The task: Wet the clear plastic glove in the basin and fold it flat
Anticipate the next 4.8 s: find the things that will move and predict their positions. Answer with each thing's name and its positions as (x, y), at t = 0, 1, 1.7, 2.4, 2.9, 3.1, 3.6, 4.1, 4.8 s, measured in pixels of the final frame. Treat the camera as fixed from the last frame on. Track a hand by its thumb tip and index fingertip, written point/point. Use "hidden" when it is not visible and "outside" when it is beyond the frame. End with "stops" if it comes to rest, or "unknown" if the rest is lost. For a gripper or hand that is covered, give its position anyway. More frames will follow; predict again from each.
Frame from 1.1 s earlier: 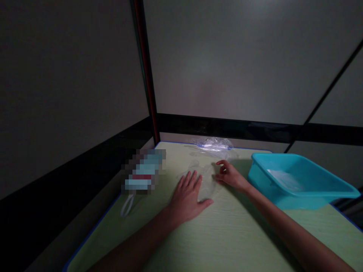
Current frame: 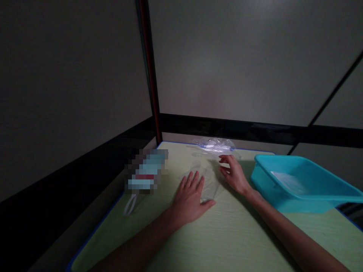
clear plastic glove: (206, 181) (208, 182) (208, 181) (208, 179) (207, 177) (208, 175) (211, 186) (209, 199) (214, 195)
right hand: (220, 169)/(217, 159) (219, 205)/(213, 193) (218, 202)/(221, 207) (222, 195)/(222, 199) (221, 189)/(219, 192) (225, 182)/(224, 185) (229, 174)/(229, 176) (223, 182)/(225, 185) (230, 182)/(231, 186)

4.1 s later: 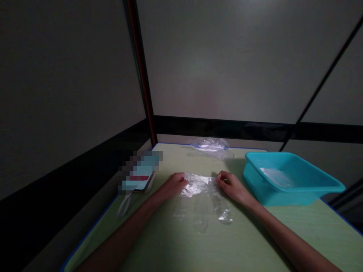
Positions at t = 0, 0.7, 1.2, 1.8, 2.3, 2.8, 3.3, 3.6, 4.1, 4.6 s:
clear plastic glove: (202, 197) (207, 193) (200, 202) (202, 205) (202, 206) (203, 206) (202, 206) (202, 205) (209, 208) (205, 200)
left hand: (188, 182)/(186, 186) (181, 174)/(184, 172) (181, 175)/(184, 173) (180, 174)/(183, 173) (186, 185)/(192, 179) (185, 186)/(192, 181) (186, 188)/(192, 182) (186, 188)/(192, 183) (209, 197)/(216, 182) (219, 215)/(229, 199)
right hand: (216, 180)/(218, 183) (223, 180)/(224, 184) (227, 197)/(233, 203) (220, 188)/(214, 191) (206, 194)/(201, 177) (208, 194)/(204, 176) (207, 196)/(202, 178) (209, 195)/(204, 177) (241, 218)/(230, 214) (239, 251)/(228, 219)

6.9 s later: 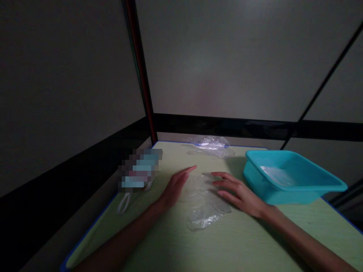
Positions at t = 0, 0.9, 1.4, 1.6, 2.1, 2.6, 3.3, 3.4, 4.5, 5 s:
clear plastic glove: (203, 202) (204, 200) (205, 202) (206, 202) (198, 183) (196, 182) (193, 184) (193, 185) (196, 184) (201, 186)
left hand: (190, 173)/(196, 167) (194, 178)/(208, 184) (193, 175)/(204, 179) (193, 174)/(203, 179) (185, 166)/(198, 176) (184, 168)/(193, 177) (182, 167)/(179, 159) (188, 170)/(185, 159) (192, 197)/(188, 173) (178, 189)/(180, 167)
right hand: (220, 195)/(211, 186) (235, 214)/(223, 208) (225, 200)/(214, 197) (225, 199)/(214, 198) (214, 178)/(215, 181) (214, 178)/(211, 171) (197, 190)/(199, 171) (197, 189)/(199, 171) (209, 176)/(205, 166) (217, 176)/(213, 172)

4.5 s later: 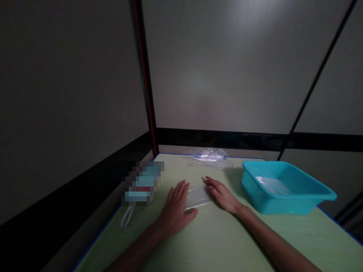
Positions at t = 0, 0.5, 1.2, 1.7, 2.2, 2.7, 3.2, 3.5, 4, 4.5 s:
clear plastic glove: (197, 196) (202, 199) (203, 205) (200, 202) (202, 206) (201, 196) (201, 194) (199, 194) (196, 196) (198, 197)
left hand: (193, 211)/(189, 185) (179, 202)/(182, 180) (203, 229)/(209, 199) (206, 241)/(215, 211) (196, 211)/(202, 206) (190, 204)/(196, 204) (192, 196)/(192, 200) (194, 195)/(192, 198) (188, 194)/(189, 197) (201, 211)/(200, 193)
right hand: (210, 188)/(205, 178) (217, 188)/(214, 184) (220, 216)/(217, 214) (218, 216)/(219, 220) (219, 218)/(213, 222) (211, 191)/(211, 191) (206, 189)/(207, 185) (206, 191)/(203, 187) (195, 212)/(195, 189) (197, 211)/(196, 188)

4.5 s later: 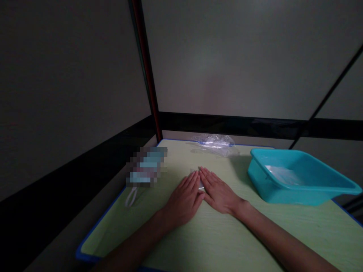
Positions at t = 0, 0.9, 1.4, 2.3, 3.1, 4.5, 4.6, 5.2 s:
clear plastic glove: (200, 182) (199, 182) (202, 180) (207, 181) (198, 184) (203, 207) stops
left hand: (203, 195)/(203, 178) (200, 192)/(199, 174) (197, 193)/(202, 181) (202, 185)/(201, 177) (196, 176)/(201, 177) (204, 193)/(214, 196) (205, 194)/(215, 196) (205, 194)/(214, 199)
right hand: (199, 195)/(198, 174) (205, 194)/(200, 175) (211, 185)/(210, 188) (214, 169)/(212, 173) (203, 196)/(203, 199) (204, 193)/(210, 193) stops

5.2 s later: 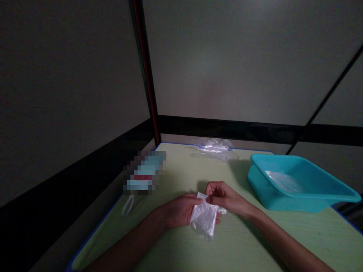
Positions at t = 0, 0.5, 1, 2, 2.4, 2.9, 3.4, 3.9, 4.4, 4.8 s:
clear plastic glove: (205, 216) (206, 210) (208, 212) (277, 160) (266, 174) (265, 176) (267, 175) (269, 175) (267, 179) (269, 180)
left hand: (206, 201)/(215, 207) (205, 210)/(217, 207) (205, 213)/(216, 211) (264, 152)/(263, 154) (238, 151)/(235, 150) (233, 154)/(230, 154) (228, 156)/(226, 156) (226, 156)/(223, 156) stops
right hand: (206, 201)/(210, 201) (207, 194)/(210, 196) (210, 198)/(212, 200) (285, 160)/(287, 160) (275, 175)/(278, 173) (272, 180)/(270, 178) (267, 175)/(265, 174) (266, 174)/(265, 171) (265, 185)/(264, 182) (273, 176)/(269, 175)

